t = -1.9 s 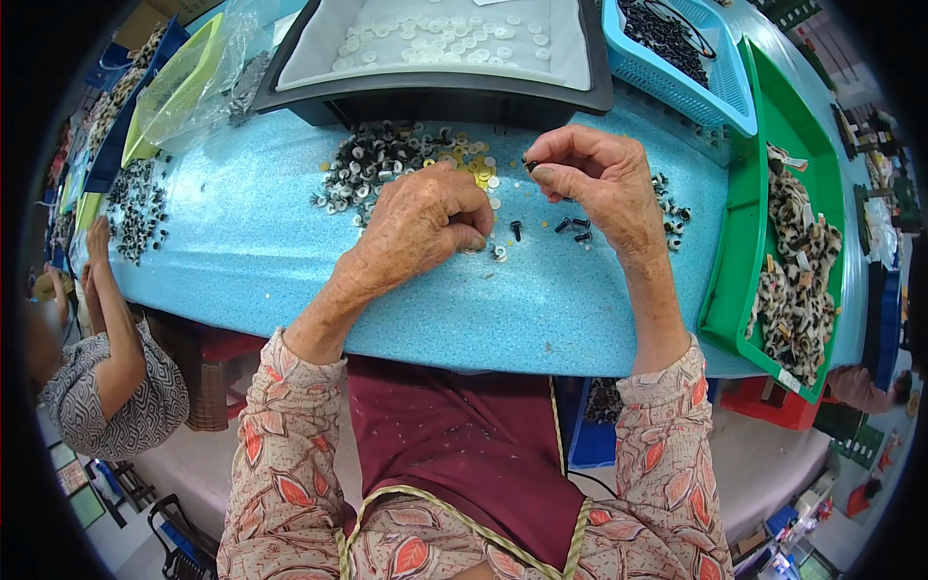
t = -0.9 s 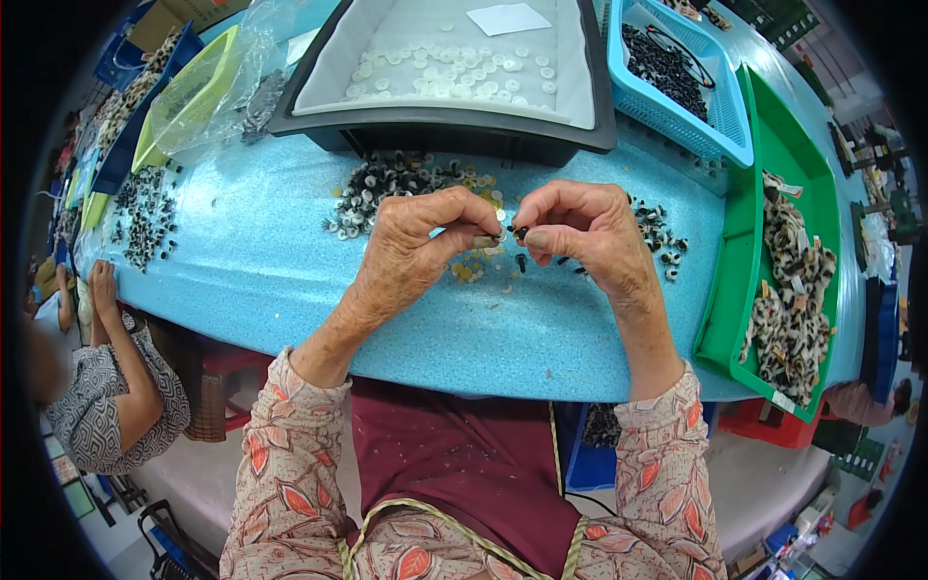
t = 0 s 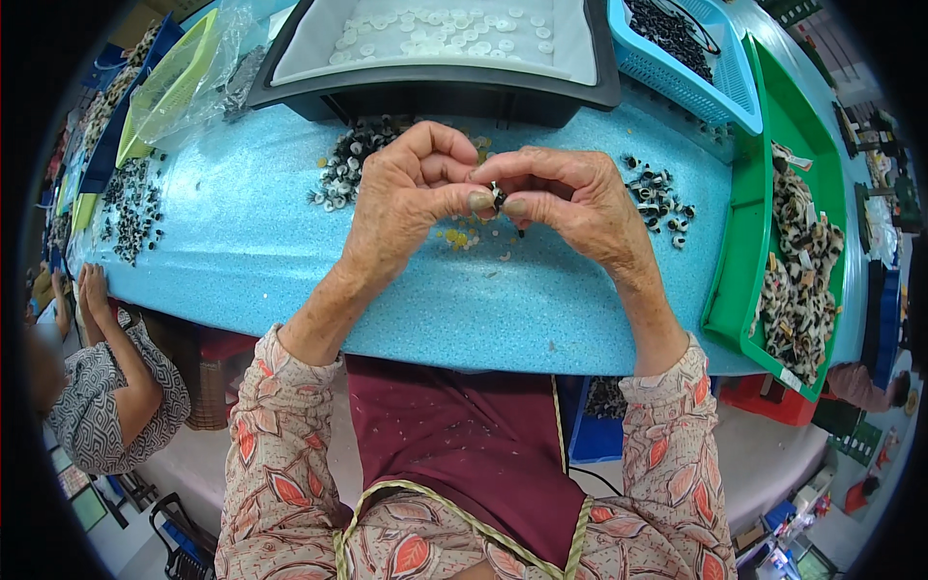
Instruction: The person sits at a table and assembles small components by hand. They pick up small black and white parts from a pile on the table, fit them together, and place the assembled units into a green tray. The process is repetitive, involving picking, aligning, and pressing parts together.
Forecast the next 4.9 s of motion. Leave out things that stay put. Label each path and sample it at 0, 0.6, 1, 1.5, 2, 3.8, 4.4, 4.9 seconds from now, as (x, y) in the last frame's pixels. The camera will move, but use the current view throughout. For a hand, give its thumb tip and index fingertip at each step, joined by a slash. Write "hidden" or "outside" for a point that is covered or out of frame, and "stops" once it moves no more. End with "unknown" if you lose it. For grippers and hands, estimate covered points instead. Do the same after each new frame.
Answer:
black plastic pin: (499, 200) (556, 146) (559, 126) (598, 182) (648, 244) hidden hidden hidden
black and white ring cap: (494, 193) (553, 144) (559, 128) (601, 186) (648, 246) hidden hidden hidden
black plastic pin: hidden hidden hidden hidden hidden (529, 207) (475, 187) (479, 178)
left hand: (488, 193)/(472, 157) (451, 149)/(442, 128) (504, 291)/(521, 256) (440, 366)/(437, 320) (423, 385)/(415, 353) (443, 232)/(446, 219) (457, 181)/(453, 164) (456, 178)/(459, 157)
right hand: (506, 207)/(486, 181) (556, 146)/(546, 133) (561, 131)/(553, 118) (607, 184)/(601, 165) (653, 246)/(652, 228) (536, 213)/(537, 197) (482, 190)/(471, 173) (484, 185)/(479, 171)

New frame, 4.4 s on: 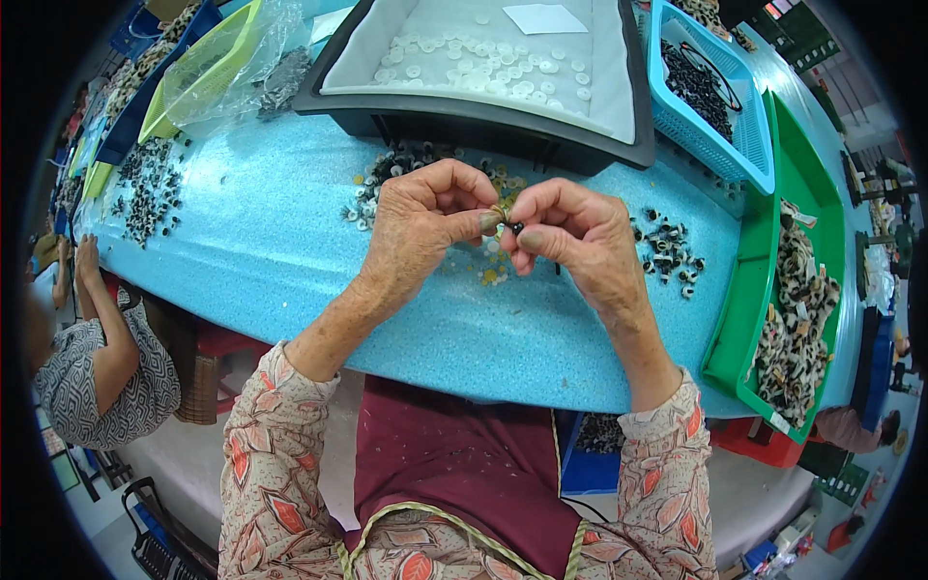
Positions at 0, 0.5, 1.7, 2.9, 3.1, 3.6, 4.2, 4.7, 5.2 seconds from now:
black plastic pin: (515, 228) (516, 218) (522, 227) (537, 212) (527, 216) (514, 209) (524, 205) (575, 195) (627, 247)
black and white ring cap: hidden hidden hidden hidden hidden (500, 200) (521, 205) (574, 193) (625, 247)
left hand: (494, 219)/(492, 201) (495, 215)/(498, 194) (434, 154)/(420, 126) (454, 192)/(451, 178) (472, 205)/(472, 192) (489, 208)/(480, 203) (474, 178)/(477, 156) (448, 153)/(439, 130) (470, 180)/(462, 166)
right hand: (520, 231)/(512, 214) (521, 226)/(517, 212) (525, 233)/(517, 216) (542, 222)/(537, 207) (534, 224)/(529, 210) (519, 217)/(516, 203) (531, 217)/(517, 188) (572, 199)/(564, 182) (631, 252)/(628, 234)

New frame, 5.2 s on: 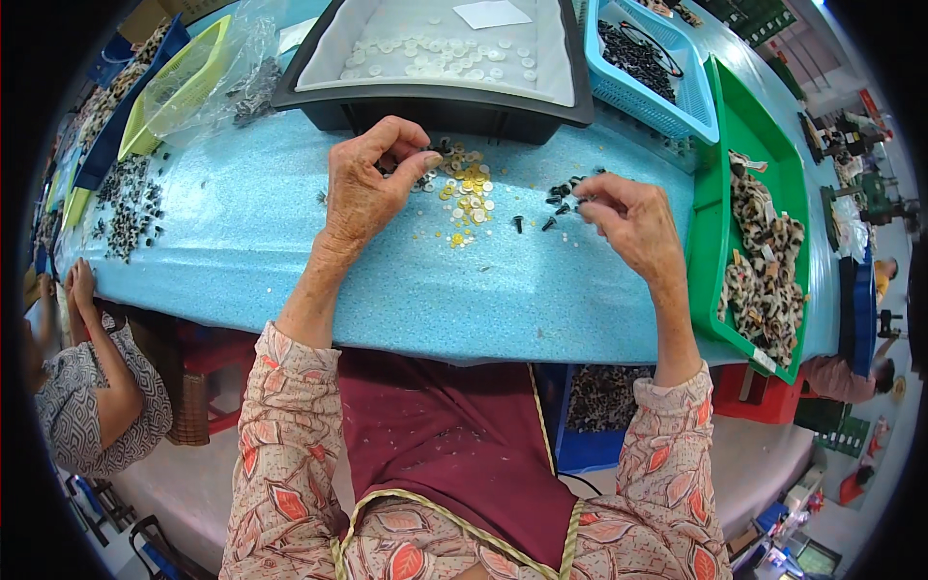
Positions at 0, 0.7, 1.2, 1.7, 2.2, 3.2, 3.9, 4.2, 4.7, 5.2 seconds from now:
black plastic pin: hidden (536, 202) (491, 176) (496, 171) (503, 160) (491, 175) hidden hidden hidden hidden
black plastic pin: (518, 223) (518, 223) (518, 223) (518, 223) (518, 223) (518, 223) (518, 223) (518, 223) (513, 218) (477, 148)
left hand: (430, 158)/(422, 146) (440, 197)/(440, 181) (444, 191)/(441, 182) (442, 171)/(438, 165) (444, 173)/(439, 165) (433, 173)/(439, 167) (441, 182)/(456, 167) (439, 160)/(444, 156) (438, 162)/(444, 159) (431, 150)/(438, 148)
right hand: (585, 208)/(581, 192) (541, 211)/(536, 194) (494, 178)/(489, 163) (500, 173)/(494, 158) (508, 166)/(502, 152) (498, 177)/(490, 167) outside (522, 115)/(511, 116) (514, 220)/(513, 208) (489, 145)/(470, 140)

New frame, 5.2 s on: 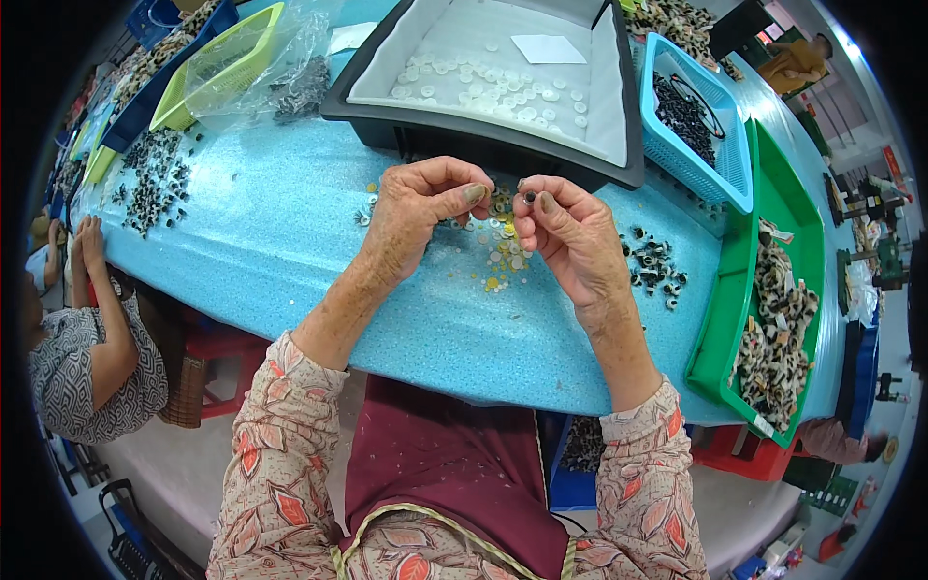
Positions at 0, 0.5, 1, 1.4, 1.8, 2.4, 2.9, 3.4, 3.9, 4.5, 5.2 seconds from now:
black plastic pin: (529, 197) (525, 201) (521, 205) (516, 206) (498, 204) (499, 229) (546, 210) (536, 213) (501, 218) (495, 215) (508, 215)
small yellow washer: hidden (497, 203) (499, 206) (495, 202) (492, 204) (498, 228) (544, 208) hidden hidden hidden hidden
left hand: (481, 190)/(488, 188) (488, 202)/(489, 194) (493, 202)/(492, 196) (487, 197)/(487, 191) (487, 199)/(491, 197) (497, 234)/(485, 232) (434, 149)/(424, 152) (469, 211)/(471, 203) (489, 207)/(490, 206) (487, 206)/(490, 190) (478, 200)/(483, 187)
right hand: (540, 195)/(522, 185) (537, 199)/(517, 191) (534, 201)/(515, 193) (532, 206)/(515, 194) (510, 208)/(507, 199) (501, 232)/(500, 217) (545, 209)/(549, 200) (537, 212)/(541, 208) (500, 227)/(503, 214) (502, 225)/(497, 207) (511, 219)/(509, 200)

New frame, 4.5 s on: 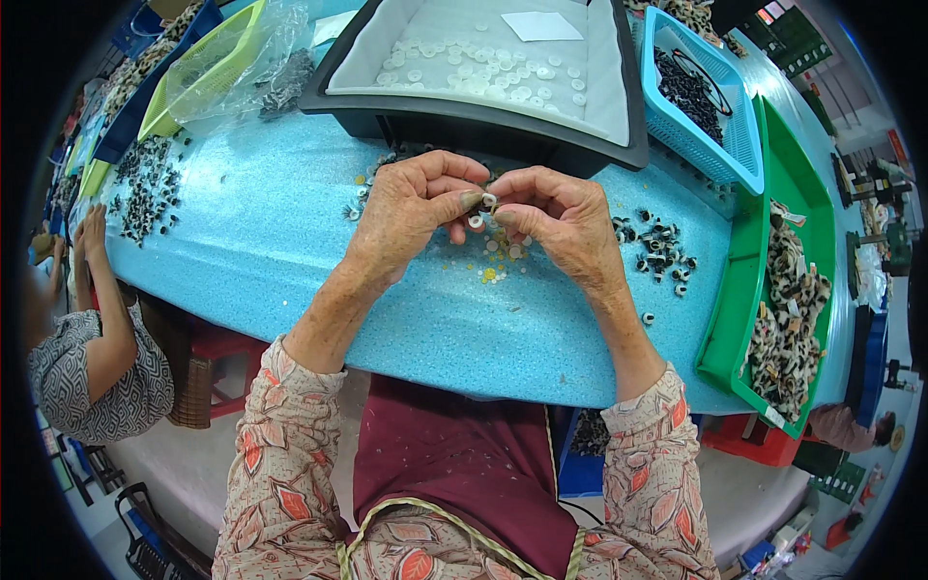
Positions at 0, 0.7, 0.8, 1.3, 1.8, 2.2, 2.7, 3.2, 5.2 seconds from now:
black plastic pin: (489, 203) (503, 202) (509, 198) (485, 208) (504, 199) (505, 187) (496, 195) (456, 216) hidden
black and white ring cap: (489, 200) (503, 202) (509, 198) (484, 208) (504, 198) (504, 187) (493, 195) (455, 216) hidden
small white washer: (474, 220) (469, 213) (470, 212) (485, 210) (501, 208) (495, 198) (490, 197) hidden hidden
left hand: (480, 194)/(484, 176) (471, 187)/(476, 173) (472, 185)/(474, 170) (468, 181)/(466, 152) (471, 175)/(464, 144) (485, 203)/(490, 185) (482, 200)/(484, 194) (428, 155)/(431, 164) (481, 266)/(492, 249)
right hand: (497, 213)/(492, 194) (507, 206)/(505, 185) (509, 205)/(507, 184) (492, 218)/(487, 193) (512, 200)/(500, 190) (517, 184)/(501, 179) (502, 195)/(492, 179) (460, 225)/(460, 216) (555, 203)/(547, 189)

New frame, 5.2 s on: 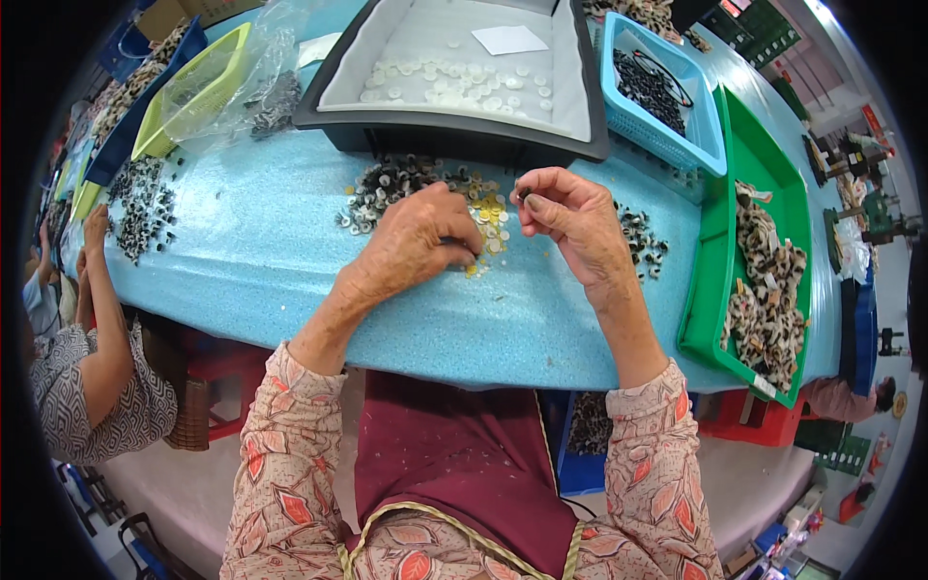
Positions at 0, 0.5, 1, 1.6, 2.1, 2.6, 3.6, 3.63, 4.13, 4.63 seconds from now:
black plastic pin: (523, 194) (516, 194) (516, 196) (404, 150) hidden hidden hidden hidden hidden hidden
handful of black pins: hidden hidden hidden hidden hidden hidden hidden hidden (631, 95) (668, 94)
pile of yellow and white washers: (487, 217) (487, 217) (487, 217) (487, 217) (487, 217) (487, 217) (487, 217) (487, 217) (487, 217) (468, 223)
left hand: (465, 263)/(473, 246) (448, 214)/(448, 203) (451, 216)/(461, 202) (459, 208)/(461, 192) (446, 201)/(456, 197) (436, 193)/(445, 184) (463, 211)/(464, 203) (463, 213)/(464, 204) (462, 209)/(465, 198) (522, 250)/(525, 221)
right hand: (527, 198)/(520, 187) (521, 199)/(515, 183) (520, 203)/(517, 183) (406, 144)/(408, 155) (351, 20)/(347, 23) (509, 221)/(503, 214) (621, 100)/(616, 84) (619, 104)/(612, 85) (618, 106)/(610, 94) (661, 67)/(656, 65)

